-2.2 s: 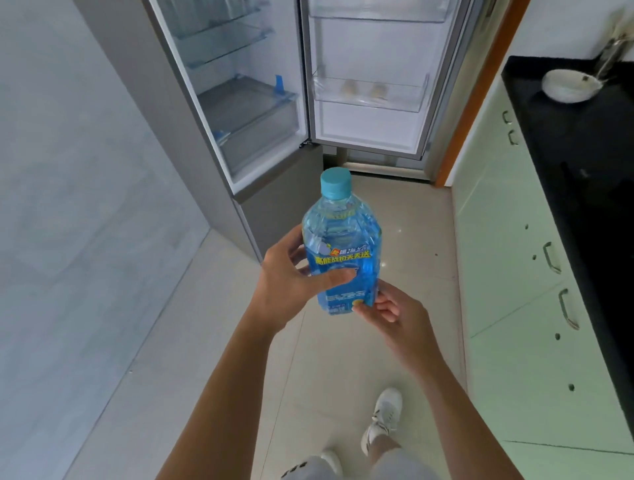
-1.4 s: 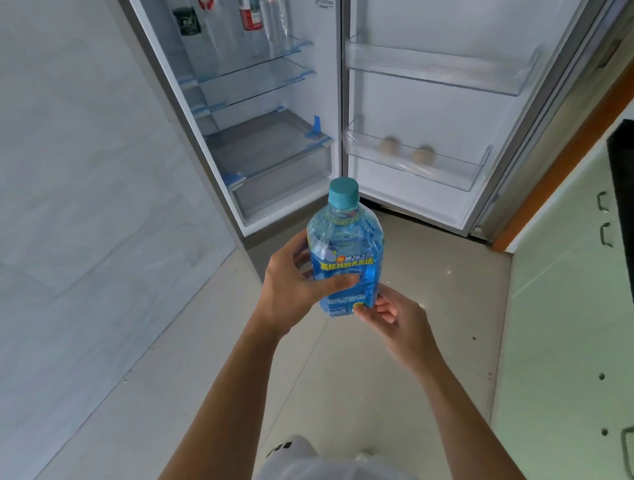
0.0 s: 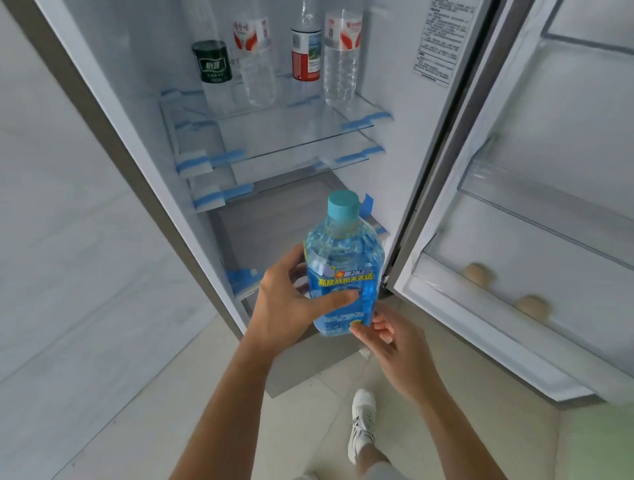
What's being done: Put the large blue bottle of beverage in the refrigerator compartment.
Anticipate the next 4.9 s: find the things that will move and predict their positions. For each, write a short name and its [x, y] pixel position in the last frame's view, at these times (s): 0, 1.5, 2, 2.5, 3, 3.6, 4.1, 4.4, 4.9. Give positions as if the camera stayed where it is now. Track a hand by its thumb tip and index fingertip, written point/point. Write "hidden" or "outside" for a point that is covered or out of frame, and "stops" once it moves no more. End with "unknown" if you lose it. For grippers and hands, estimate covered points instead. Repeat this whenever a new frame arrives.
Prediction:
large blue beverage bottle: [343, 269] [267, 26] [257, 45] [257, 60] [257, 58] [256, 55] [256, 55] [256, 55] hidden
left hand: [353, 292]/[331, 251] [283, 35]/[257, 14] [269, 53]/[247, 32] [268, 67]/[249, 47] [261, 93]/[232, 61] [309, 198]/[292, 165] [350, 214]/[336, 185] [363, 221]/[354, 204] [424, 310]/[440, 275]
right hand: [354, 323]/[352, 312] [281, 87]/[283, 88] [270, 98]/[276, 95] [269, 108]/[276, 106] [274, 107]/[283, 101] [336, 187]/[336, 165] [355, 198]/[364, 186] [365, 223]/[378, 208] [439, 308]/[468, 292]

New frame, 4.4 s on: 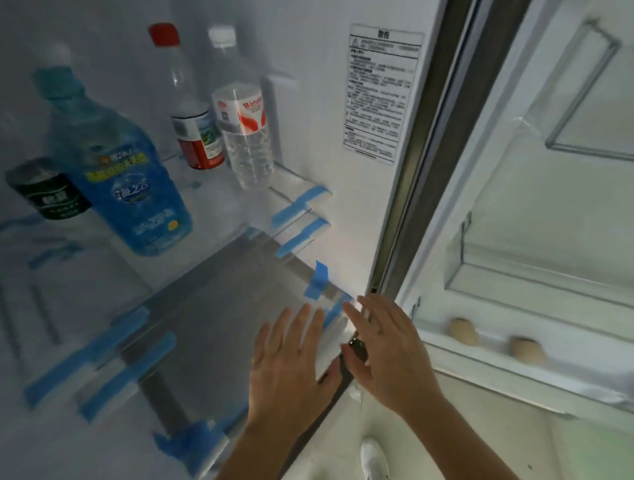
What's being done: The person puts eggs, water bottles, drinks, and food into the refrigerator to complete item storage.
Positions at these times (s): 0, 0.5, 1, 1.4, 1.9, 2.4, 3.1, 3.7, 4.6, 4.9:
left hand: [343, 352]/[320, 319] [458, 458]/[455, 392] outside unknown
right hand: [342, 347]/[349, 310] [475, 450]/[495, 407] outside unknown

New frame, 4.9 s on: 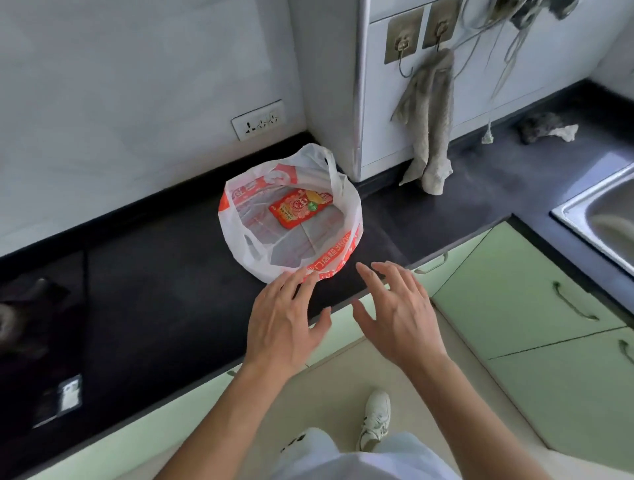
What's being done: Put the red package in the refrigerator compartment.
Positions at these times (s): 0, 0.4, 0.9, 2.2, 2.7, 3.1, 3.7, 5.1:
red food packet: [300, 207] [300, 207] [300, 207] [297, 214] [301, 207] [290, 201] [251, 250] outside
left hand: [326, 308]/[311, 275] [308, 275]/[291, 250] [292, 226]/[283, 212] [299, 209]/[291, 207] [298, 195]/[296, 197] [286, 185]/[281, 187] [245, 242]/[233, 244] unknown
right hand: [358, 303]/[366, 268] [341, 273]/[342, 244] [311, 251]/[315, 237] [299, 224]/[313, 220] [318, 217]/[319, 219] [310, 207]/[311, 216] [277, 245]/[283, 248] outside

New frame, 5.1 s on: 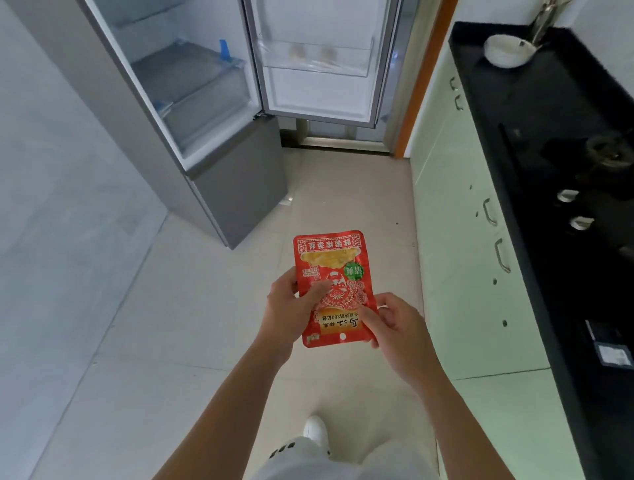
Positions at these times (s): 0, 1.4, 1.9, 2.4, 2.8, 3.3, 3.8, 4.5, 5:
red food packet: [334, 288] [280, 119] [235, 83] [209, 67] [200, 50] [199, 60] [181, 71] [170, 70] [169, 70]
left hand: [326, 276]/[320, 269] [273, 107]/[267, 111] [226, 72]/[222, 75] [200, 56]/[195, 59] [192, 42]/[187, 47] [192, 58]/[187, 62] [177, 68]/[170, 71] [170, 72]/[155, 73] [182, 53]/[165, 44]
right hand: [360, 308]/[363, 308] [298, 116]/[300, 127] [249, 83]/[255, 90] [223, 66]/[227, 72] [211, 46]/[217, 52] [210, 57]/[211, 59] [191, 73]/[197, 74] [178, 67]/[187, 67] [187, 53]/[181, 41]

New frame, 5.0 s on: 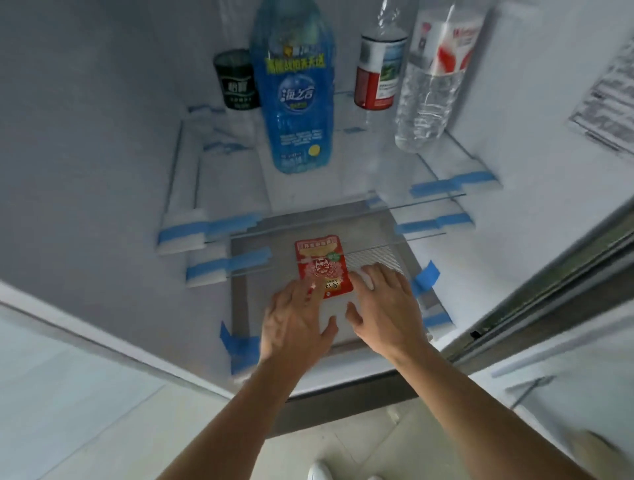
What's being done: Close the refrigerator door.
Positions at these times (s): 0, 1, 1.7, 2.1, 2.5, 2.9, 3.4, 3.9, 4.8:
gray refrigerator door: [570, 391] [570, 391] [570, 391] [570, 391] [570, 391] [570, 391] outside [464, 246] [437, 147]
left hand: [333, 318]/[320, 279] outside/[558, 415] unknown
right hand: [347, 309]/[354, 276] outside unknown

